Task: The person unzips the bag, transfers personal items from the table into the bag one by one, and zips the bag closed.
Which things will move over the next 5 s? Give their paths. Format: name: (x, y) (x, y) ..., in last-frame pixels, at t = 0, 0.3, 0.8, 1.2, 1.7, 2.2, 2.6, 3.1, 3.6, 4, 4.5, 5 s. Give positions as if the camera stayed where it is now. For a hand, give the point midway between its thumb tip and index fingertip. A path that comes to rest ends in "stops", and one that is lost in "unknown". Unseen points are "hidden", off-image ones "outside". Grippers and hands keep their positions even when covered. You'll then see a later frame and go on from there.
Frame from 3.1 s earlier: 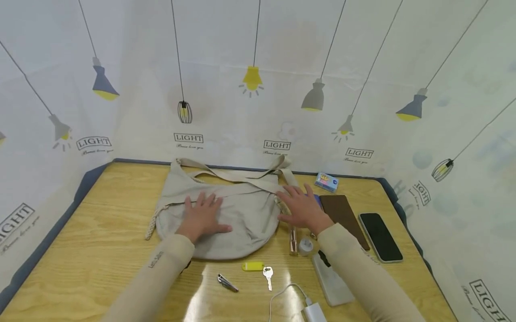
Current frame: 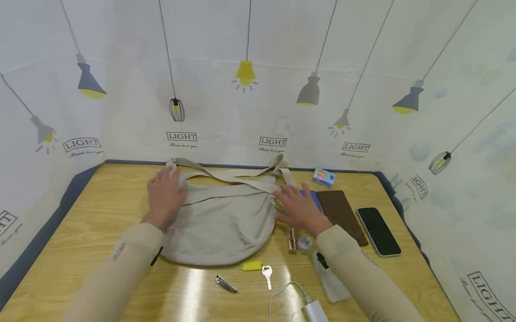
beige shoulder bag: hidden (211, 221) (209, 220) (201, 213) (164, 207) (142, 212) (138, 216) (138, 218) (137, 217) (139, 216) (142, 217) (154, 216)
right hand: (274, 202) (276, 202) (279, 202) (283, 199) (284, 198) (280, 200) (280, 201) unknown

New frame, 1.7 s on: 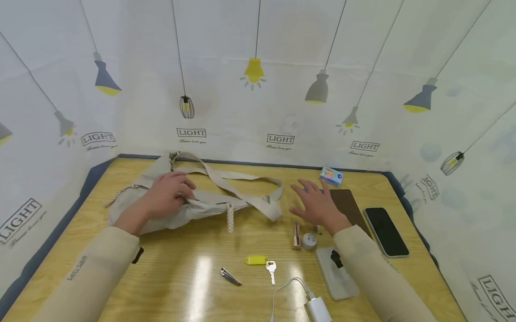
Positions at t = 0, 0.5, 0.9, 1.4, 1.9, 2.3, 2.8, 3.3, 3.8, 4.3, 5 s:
beige shoulder bag: (173, 200) (153, 205) (149, 208) (149, 210) (148, 209) (149, 209) (153, 209) (164, 209) (184, 210) (198, 225) (195, 234)
left hand: (194, 197) (154, 220) (157, 228) (167, 209) (178, 191) (185, 189) (186, 193) (183, 181) (195, 180) (216, 197) (219, 207)

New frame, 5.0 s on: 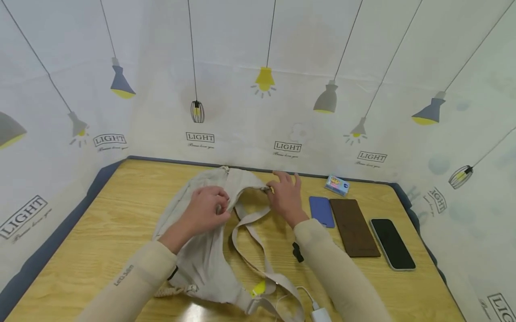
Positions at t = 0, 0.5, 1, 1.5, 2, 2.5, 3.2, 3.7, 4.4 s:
beige shoulder bag: (202, 237) (200, 239) (201, 240) (199, 239) (194, 241) stops
left hand: (226, 212) (231, 217) (248, 182) (251, 181) (252, 183) (251, 185) (255, 179) stops
right hand: (268, 187) (268, 178) (263, 177) (264, 176) (268, 172) (265, 169) (261, 174) (264, 175) (262, 179)

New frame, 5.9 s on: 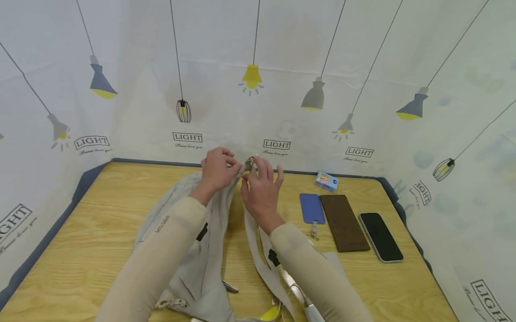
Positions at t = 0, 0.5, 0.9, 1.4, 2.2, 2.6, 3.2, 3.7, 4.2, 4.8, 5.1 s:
beige shoulder bag: (194, 246) (195, 245) (200, 244) (211, 244) (213, 242) (214, 241) (215, 241) (216, 238) (220, 239) (223, 244) (222, 245)
left hand: (241, 166) (241, 164) (241, 161) (240, 157) (240, 155) (238, 152) (238, 153) (237, 151) (247, 174) (255, 197) (251, 198)
right hand: (247, 177) (247, 180) (246, 188) (250, 196) (246, 199) (247, 205) (248, 205) (250, 205) (256, 201) (259, 208) (258, 208)

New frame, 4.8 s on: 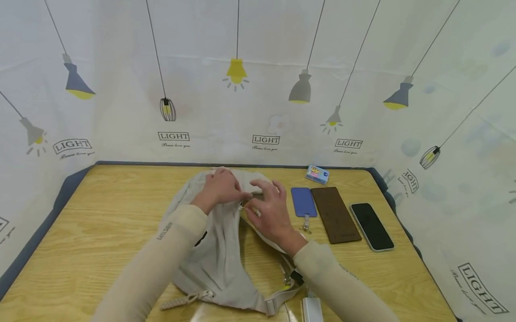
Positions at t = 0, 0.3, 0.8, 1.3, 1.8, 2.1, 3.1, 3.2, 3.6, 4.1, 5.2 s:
beige shoulder bag: (214, 243) (212, 245) (214, 234) (210, 225) (210, 219) (210, 216) (213, 214) (213, 214) (211, 212) (211, 213) (205, 222)
left hand: (245, 194) (241, 196) (236, 182) (227, 171) (224, 166) (223, 164) (222, 162) (222, 162) (219, 160) (219, 162) (219, 169)
right hand: (249, 205) (248, 206) (246, 202) (241, 199) (243, 207) (244, 211) (251, 224) (252, 225) (255, 232) (257, 235) (225, 191)

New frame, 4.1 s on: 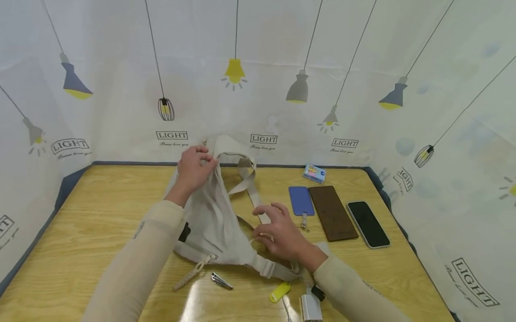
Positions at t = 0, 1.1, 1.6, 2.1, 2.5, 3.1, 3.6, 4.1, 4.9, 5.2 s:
beige shoulder bag: (210, 212) (204, 221) (206, 225) (209, 217) (216, 197) (214, 181) (223, 187) (226, 184) (218, 184) (218, 185)
left hand: (218, 161) (218, 168) (219, 171) (210, 163) (184, 142) (168, 145) (203, 168) (189, 164) (164, 166) (171, 166)
right hand: (255, 233) (223, 190) (229, 198) (237, 195) (246, 176) (253, 168) (248, 168) (262, 166) (270, 173) (264, 173)

